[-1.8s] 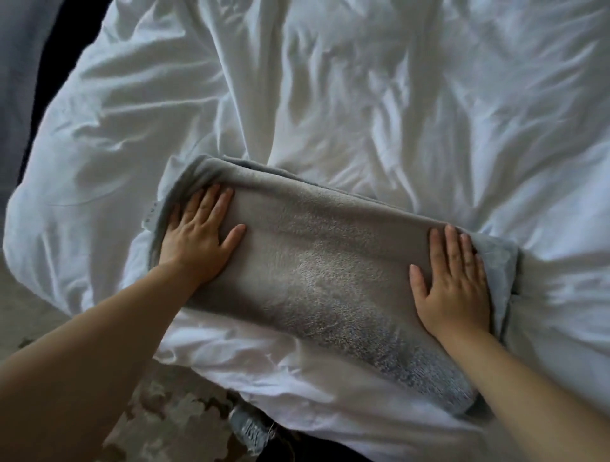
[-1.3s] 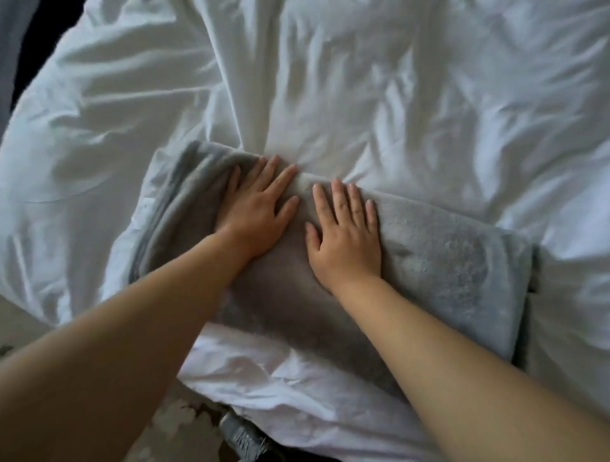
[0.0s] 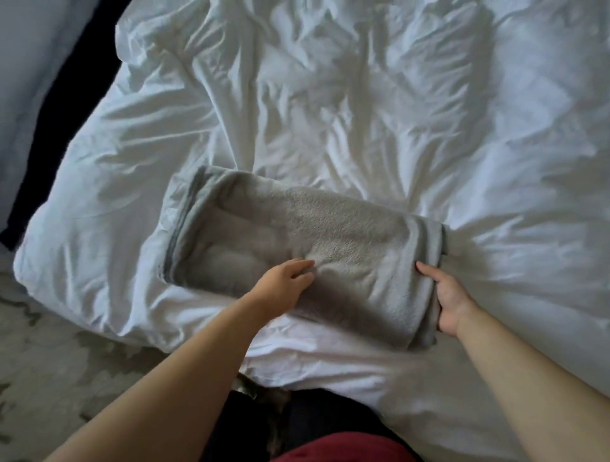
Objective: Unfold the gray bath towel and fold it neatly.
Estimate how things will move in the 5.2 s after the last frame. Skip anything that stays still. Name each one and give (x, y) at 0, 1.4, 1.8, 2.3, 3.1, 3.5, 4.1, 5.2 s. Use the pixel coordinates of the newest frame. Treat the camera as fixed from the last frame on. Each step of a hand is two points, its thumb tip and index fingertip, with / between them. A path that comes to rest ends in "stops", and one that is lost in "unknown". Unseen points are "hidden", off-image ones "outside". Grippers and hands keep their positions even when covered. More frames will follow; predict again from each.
light gray bath towel: (307, 253) (183, 236) (224, 242) (229, 241) (220, 235) (221, 239) (214, 233) (213, 235)
left hand: (311, 273)/(313, 260) (193, 246)/(185, 231) (225, 277)/(231, 250) (230, 275)/(226, 286) (183, 266)/(191, 274) (165, 281)/(186, 285) (157, 256)/(142, 267) (204, 236)/(170, 234)
right hand: (411, 264)/(396, 273) (235, 223)/(224, 229) (338, 228)/(331, 233) (302, 179)/(268, 160) (255, 190)/(244, 186) (192, 181)/(191, 185) (186, 156)/(206, 163) (203, 225)/(179, 207)

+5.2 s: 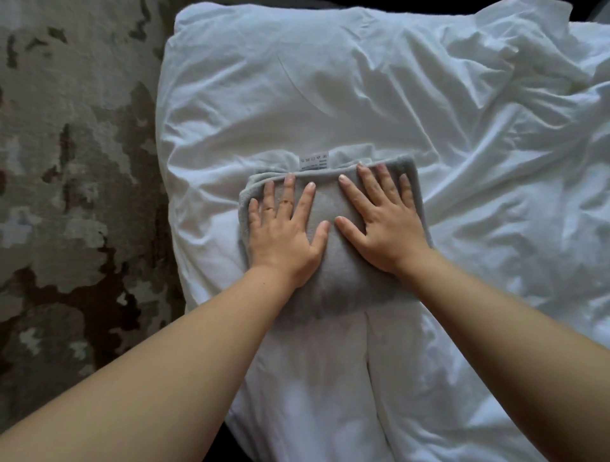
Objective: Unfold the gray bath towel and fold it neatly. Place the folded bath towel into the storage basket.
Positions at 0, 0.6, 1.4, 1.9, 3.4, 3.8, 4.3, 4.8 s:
light gray bath towel: (335, 240) (325, 232) (335, 245) (332, 250) hidden outside outside outside
left hand: (325, 220)/(309, 178) (312, 221)/(295, 184) (281, 206)/(255, 235) (276, 197)/(265, 225) unknown
right hand: (339, 217)/(343, 174) (341, 204)/(346, 174) (391, 211)/(389, 225) (378, 225)/(373, 242) unknown

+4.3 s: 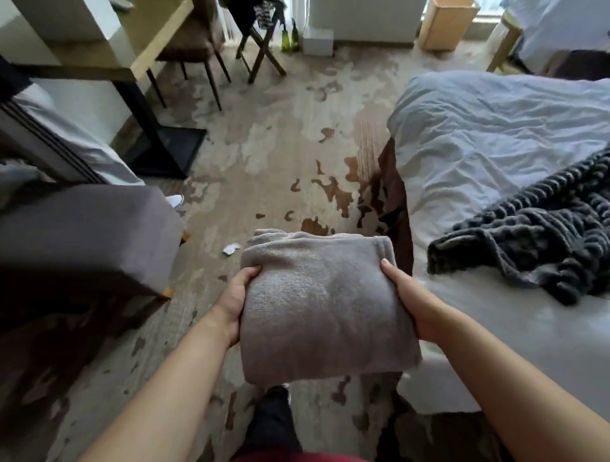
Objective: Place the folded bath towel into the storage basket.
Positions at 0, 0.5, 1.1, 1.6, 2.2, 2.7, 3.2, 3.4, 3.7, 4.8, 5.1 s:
light gray bath towel: (327, 307) (354, 158) (368, 57) (394, 17) outside outside outside outside outside outside (449, 18)
left hand: (262, 267)/(283, 278) (317, 132)/(330, 140) (337, 47)/(347, 52) (373, 8)/(380, 12) outside outside outside outside outside outside (439, 13)/(438, 22)
right hand: (376, 260)/(361, 282) (394, 141)/(382, 160) (394, 45)/(386, 63) (421, 8)/(412, 24) outside outside outside outside outside outside (457, 15)/(455, 19)

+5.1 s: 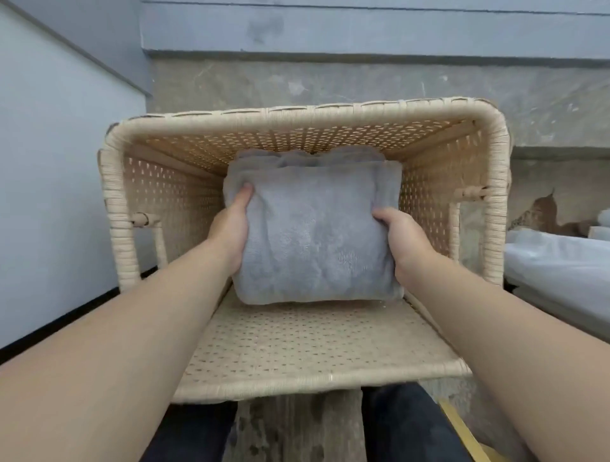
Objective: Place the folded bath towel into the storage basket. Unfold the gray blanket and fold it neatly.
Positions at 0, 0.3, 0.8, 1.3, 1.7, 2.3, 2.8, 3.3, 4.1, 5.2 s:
light gray bath towel: (316, 229) (304, 215) (303, 218) (303, 218) (303, 218) (303, 218) (303, 218) hidden hidden hidden
left hand: (256, 180)/(266, 201) (257, 177)/(251, 189) (289, 214)/(279, 185) (304, 245)/(290, 178) (307, 238)/(290, 175) (186, 244)/(187, 289) unknown
right hand: (368, 210)/(356, 220) (341, 195)/(348, 208) (313, 231)/(327, 191) (322, 242)/(317, 174) (316, 237)/(319, 171) (362, 313)/(382, 339) unknown

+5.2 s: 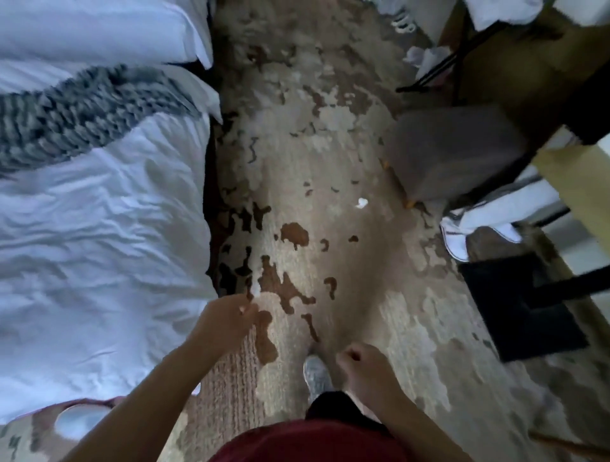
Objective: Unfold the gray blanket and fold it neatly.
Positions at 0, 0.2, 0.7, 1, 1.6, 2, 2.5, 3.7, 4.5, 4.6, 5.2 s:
dark gray ribbed blanket: (81, 119) (81, 119) (81, 119) (81, 119) (3, 87) outside outside (3, 42) outside outside outside
left hand: (256, 301)/(249, 319) (210, 275)/(209, 288) (147, 179)/(143, 183) (110, 87)/(105, 92) (116, 114)/(118, 117) (15, 92)/(21, 83) (5, 81)/(10, 64) (69, 57)/(72, 67) (26, 48)/(51, 57) (45, 53)/(56, 54) (110, 123)/(116, 142)
right hand: (339, 355)/(342, 370) (273, 228)/(278, 240) (216, 156)/(219, 157) (198, 120)/(201, 121) (111, 76)/(106, 67) (12, 64)/(27, 72) (66, 69)/(33, 77) (90, 12)/(87, 17) (48, 29)/(33, 31) (57, 42)/(51, 53) (126, 104)/(131, 108)

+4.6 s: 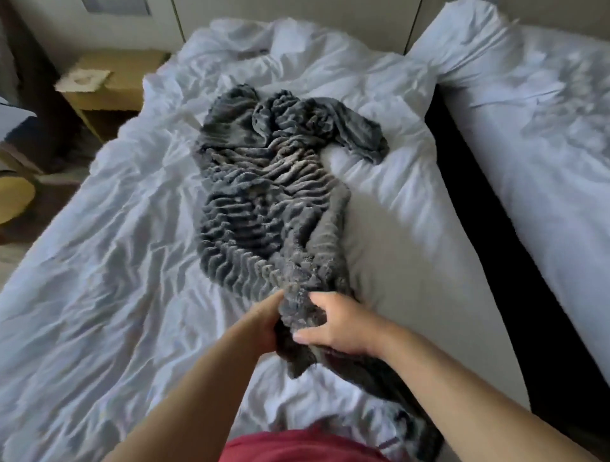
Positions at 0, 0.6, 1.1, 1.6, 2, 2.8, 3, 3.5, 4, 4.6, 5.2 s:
dark gray ribbed blanket: (278, 205) (273, 225) (273, 206) (277, 220) (283, 240) (295, 155) outside (284, 27) (291, 154) (295, 153) (307, 160)
left hand: (309, 297)/(316, 311) (245, 379)/(221, 385) (209, 293)/(208, 295) (255, 252)/(251, 229) (256, 269)/(253, 268) (215, 31)/(213, 29) outside outside (178, 273)/(165, 270) (184, 280)/(185, 262) (209, 235)/(213, 214)
right hand: (290, 335)/(285, 318) (340, 371)/(345, 374) (390, 288)/(394, 292) (310, 237)/(309, 223) (311, 257)/(311, 246) outside unknown

